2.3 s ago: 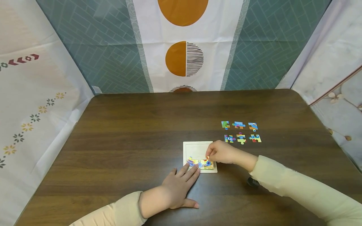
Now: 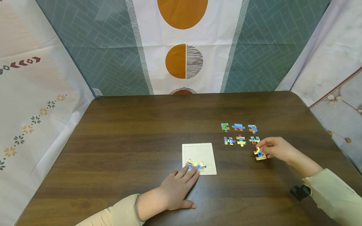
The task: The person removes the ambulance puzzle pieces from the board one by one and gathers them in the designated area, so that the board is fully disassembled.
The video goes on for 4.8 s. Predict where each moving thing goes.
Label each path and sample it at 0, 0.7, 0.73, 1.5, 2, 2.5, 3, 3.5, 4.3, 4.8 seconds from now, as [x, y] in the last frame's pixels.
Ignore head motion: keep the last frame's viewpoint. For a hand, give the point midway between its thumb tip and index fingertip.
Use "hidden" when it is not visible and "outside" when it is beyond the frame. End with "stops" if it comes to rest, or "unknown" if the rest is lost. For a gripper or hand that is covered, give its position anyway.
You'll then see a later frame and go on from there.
right hand: [257, 150] [259, 150] [259, 150] [254, 144] [233, 146] [208, 156] [198, 164] [198, 166] stops

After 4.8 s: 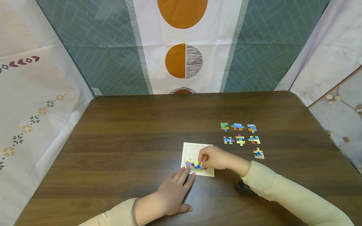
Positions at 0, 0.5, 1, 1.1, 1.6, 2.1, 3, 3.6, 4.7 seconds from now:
yellow edge puzzle piece with blue wheel and side tabs: [199, 166] [209, 159] [231, 150] [234, 150] [244, 152] stops
right hand: [200, 166] [210, 159] [231, 148] [234, 147] [243, 150] [244, 150] [236, 150] [212, 152] [190, 162]

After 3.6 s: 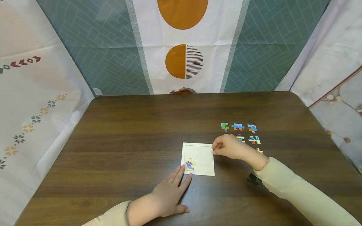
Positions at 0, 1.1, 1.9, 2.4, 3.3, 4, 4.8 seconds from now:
yellow corner puzzle piece with purple-blue stripe: [190, 165] [190, 165] [190, 165] [190, 165] [225, 147] [229, 153] [229, 154]
right hand: [212, 152] [190, 162] [189, 163] [189, 163] [224, 143] [227, 148] [226, 147]

